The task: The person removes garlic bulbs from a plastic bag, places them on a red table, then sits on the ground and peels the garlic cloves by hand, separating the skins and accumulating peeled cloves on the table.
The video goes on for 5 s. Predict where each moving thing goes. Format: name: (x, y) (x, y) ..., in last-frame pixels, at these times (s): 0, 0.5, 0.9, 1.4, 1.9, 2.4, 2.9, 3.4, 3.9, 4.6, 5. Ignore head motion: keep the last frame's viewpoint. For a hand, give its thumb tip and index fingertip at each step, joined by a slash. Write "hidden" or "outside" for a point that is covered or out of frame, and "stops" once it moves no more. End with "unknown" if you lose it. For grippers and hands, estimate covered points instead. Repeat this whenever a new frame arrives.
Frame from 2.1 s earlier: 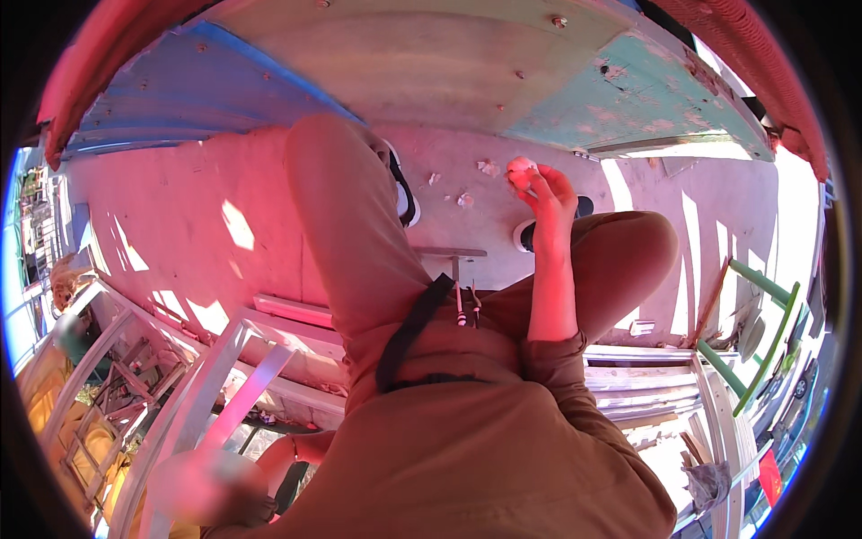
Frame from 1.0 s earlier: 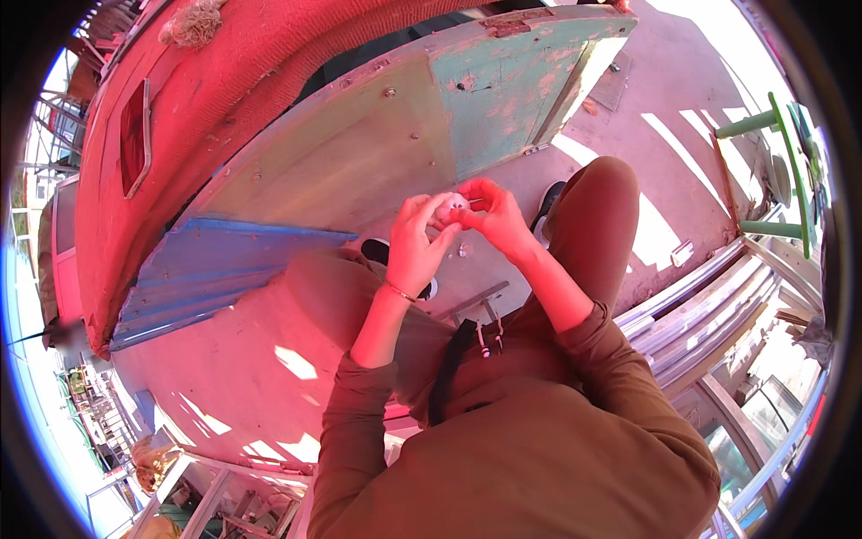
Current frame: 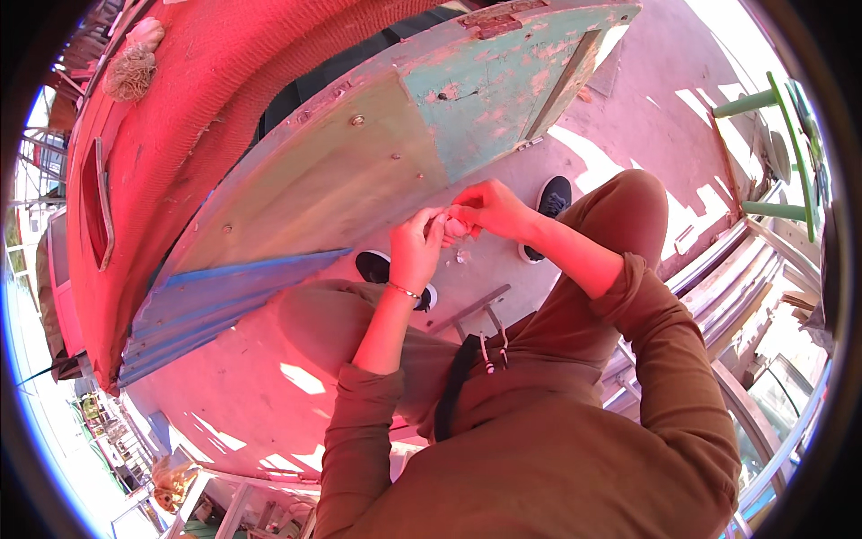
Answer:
partly peeled garlic bulb: (451, 225) (454, 211) (443, 211) (444, 209) (431, 204) (424, 202) (435, 213) (435, 214) (435, 215) (418, 215) (423, 220)
left hand: (442, 217)/(444, 212) (460, 223)/(447, 196) (456, 217)/(439, 192) (463, 215)/(449, 194) (450, 208)/(433, 185) (441, 214)/(423, 183) (448, 217)/(429, 192) (452, 221)/(437, 198) (456, 219)/(442, 196) (439, 209)/(427, 203) (438, 212)/(433, 214)
right hand: (453, 213)/(454, 217) (463, 199)/(465, 202) (450, 195)/(457, 198) (456, 195)/(465, 199) (453, 194)/(452, 198) (465, 181)/(454, 190) (453, 189)/(456, 194) (440, 204)/(454, 202) (448, 198)/(452, 200) (431, 199)/(433, 205) (428, 194)/(440, 201)

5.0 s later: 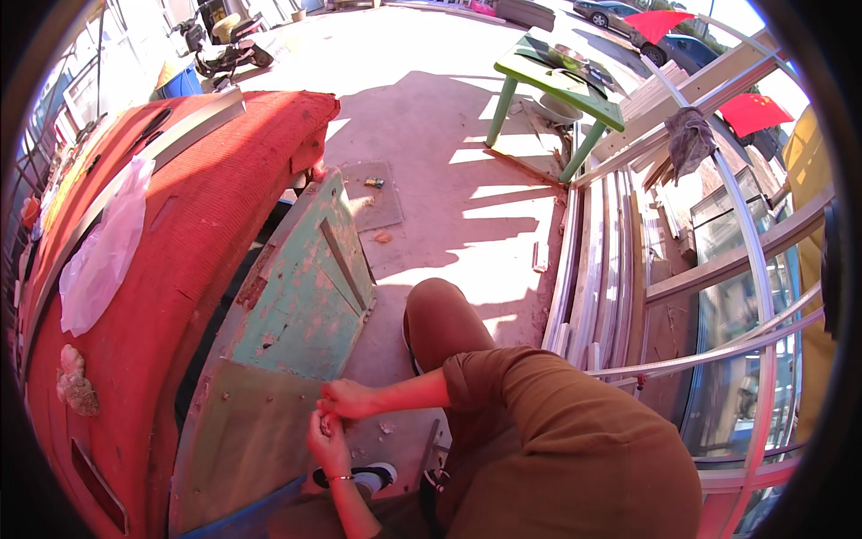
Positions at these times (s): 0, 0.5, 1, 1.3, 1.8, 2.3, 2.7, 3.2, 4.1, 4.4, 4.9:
partly peeled garlic bulb: (327, 424) (330, 417) (329, 414) (328, 413) (341, 411) (340, 420) (332, 424) (332, 424) (327, 423) (330, 413) (337, 414)
left hand: (331, 414)/(330, 417) (336, 411)/(337, 411) (337, 410)/(321, 405) (337, 410)/(320, 406) (350, 412)/(336, 405) (349, 413)/(334, 403) (344, 415)/(336, 410) (341, 416)/(338, 418) (335, 419)/(325, 418) (340, 411)/(323, 404) (341, 409)/(328, 400)
right hand: (318, 405)/(330, 403) (321, 400)/(336, 403) (330, 381)/(332, 387) (324, 394)/(333, 392) (333, 401)/(341, 396) (336, 406)/(343, 403) (327, 407)/(338, 404) (325, 407)/(335, 404) (326, 403)/(339, 405) (335, 391)/(334, 394) (326, 404)/(335, 400)

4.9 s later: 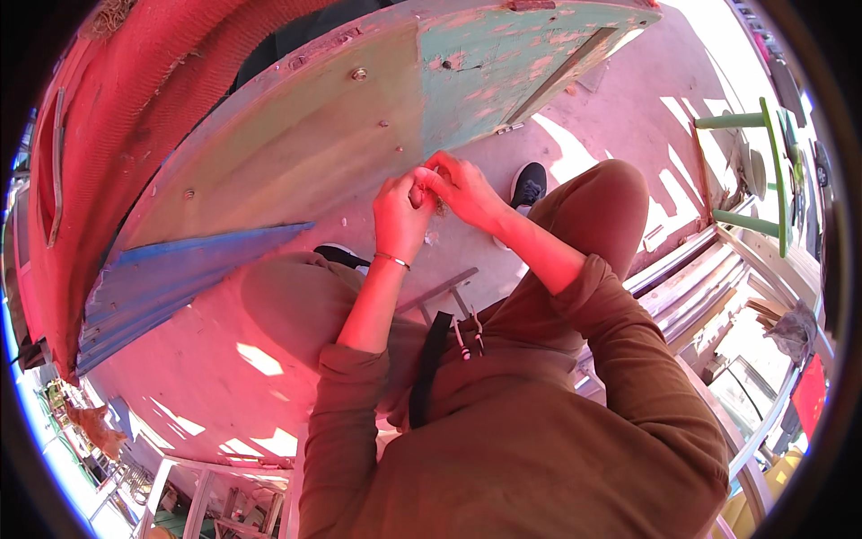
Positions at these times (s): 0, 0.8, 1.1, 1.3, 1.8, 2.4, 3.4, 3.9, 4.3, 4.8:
partly peeled garlic bulb: (419, 194) (426, 193) (422, 191) (413, 188) (412, 185) (421, 192) (424, 188) (406, 176) (412, 177) (418, 169)
left hand: (426, 192)/(420, 173) (440, 193)/(435, 172) (433, 191)/(421, 170) (423, 185)/(410, 168) (419, 182)/(417, 179) (436, 191)/(423, 175) (437, 190)/(423, 184) (421, 180)/(414, 165) (428, 182)/(421, 165) (433, 174)/(417, 161)
right hand: (421, 176)/(429, 179) (432, 162)/(433, 178) (428, 160)/(431, 180) (432, 157)/(431, 171) (425, 168)/(416, 177) outside unknown

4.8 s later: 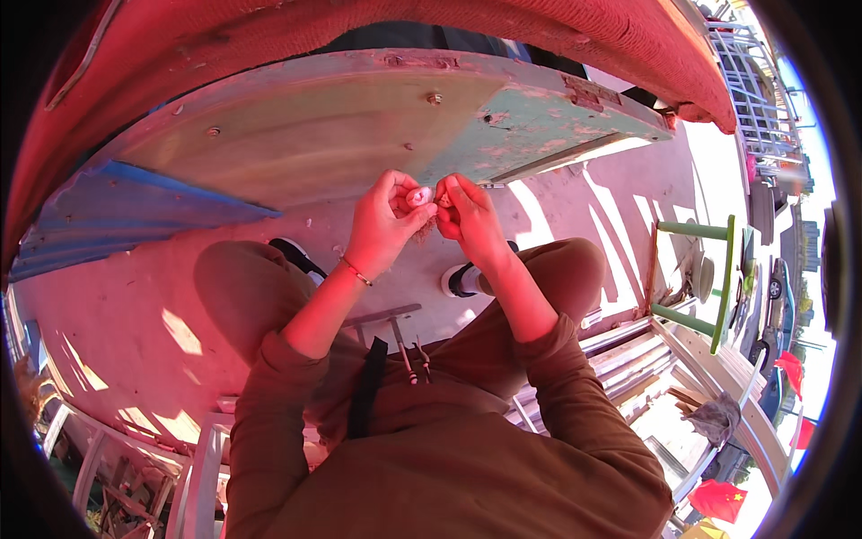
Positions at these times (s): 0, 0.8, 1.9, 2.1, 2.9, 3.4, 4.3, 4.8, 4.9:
partly peeled garlic bulb: (418, 198) (388, 197) (411, 199) (409, 201) (397, 208) (403, 203) (421, 201) (430, 201) (430, 201)
left hand: (430, 207)/(419, 190) (409, 186)/(402, 197) (423, 206)/(410, 187) (420, 211)/(406, 191) (408, 203)/(412, 188) (416, 204)/(418, 186) (425, 209)/(425, 189) stops
right hand: (452, 178)/(443, 199) (463, 175)/(434, 164) (449, 182)/(429, 190) (433, 187)/(427, 197) (413, 196)/(419, 198) (421, 191)/(423, 196) (432, 191)/(430, 201) stops

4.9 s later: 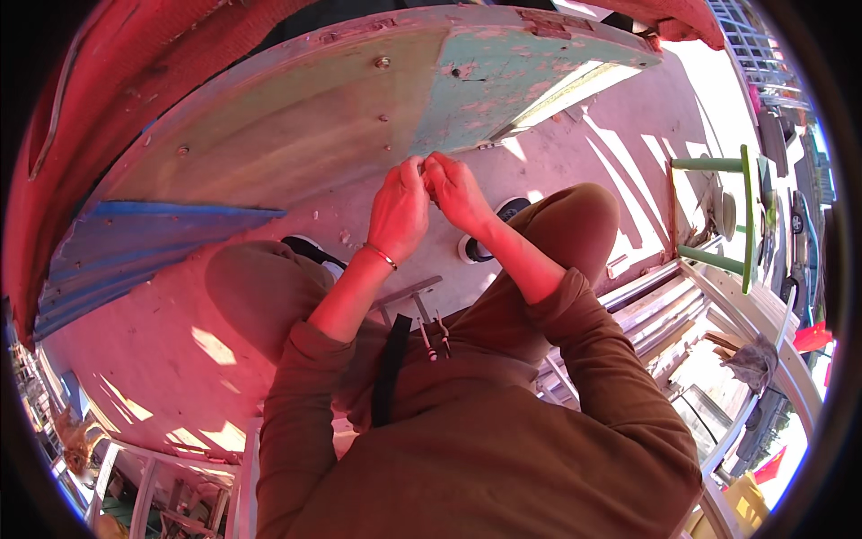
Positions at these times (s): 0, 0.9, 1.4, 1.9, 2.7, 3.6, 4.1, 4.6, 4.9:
partly peeled garlic bulb: (423, 170) (415, 171) (416, 169) (405, 117) (454, 188) outside outside stops
whole garlic bulb with roots: hidden hidden hidden hidden hidden hidden outside hidden (368, 153)
left hand: (422, 181)/(418, 156) (409, 176)/(409, 155) (424, 166)/(424, 159) (415, 118)/(409, 103) (436, 181)/(465, 162) outside unknown
right hand: (427, 160)/(424, 176) (444, 145)/(445, 168) (440, 143)/(429, 165) (430, 157)/(423, 163) (495, 135)/(422, 142) (474, 162)/(425, 171) (447, 176)/(443, 181) (445, 175)/(435, 179) (457, 162)/(457, 172)

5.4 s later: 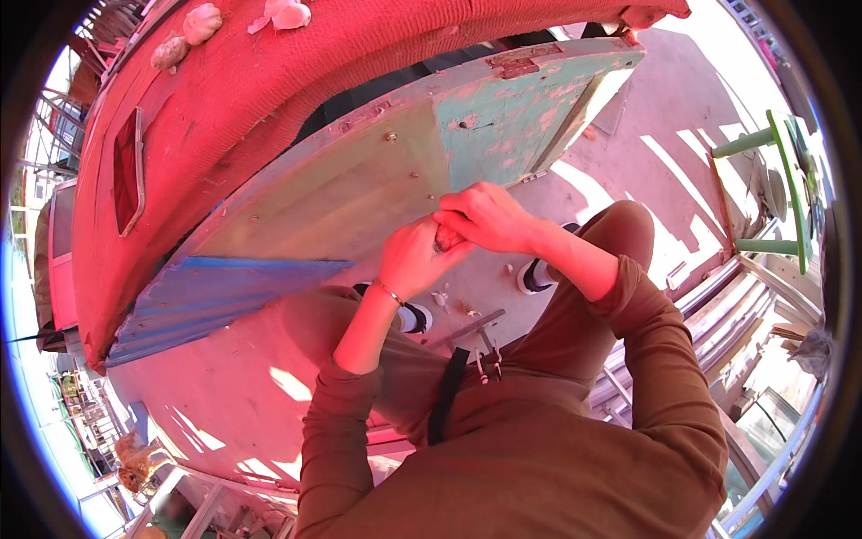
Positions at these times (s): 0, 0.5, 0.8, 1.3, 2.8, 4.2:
whole garlic bulb with roots: (448, 232) (454, 231) (450, 229) (449, 232) (447, 212) (456, 222)
left hand: (466, 250)/(445, 227) (473, 240)/(447, 227) (469, 237)/(444, 219) (465, 239)/(447, 213) (452, 216)/(450, 200) (461, 232)/(450, 199)
right hand: (444, 216)/(457, 220) (452, 202)/(457, 224) (463, 204)/(474, 215) (445, 219)/(454, 230) (460, 193)/(466, 211) (456, 200)/(465, 222)

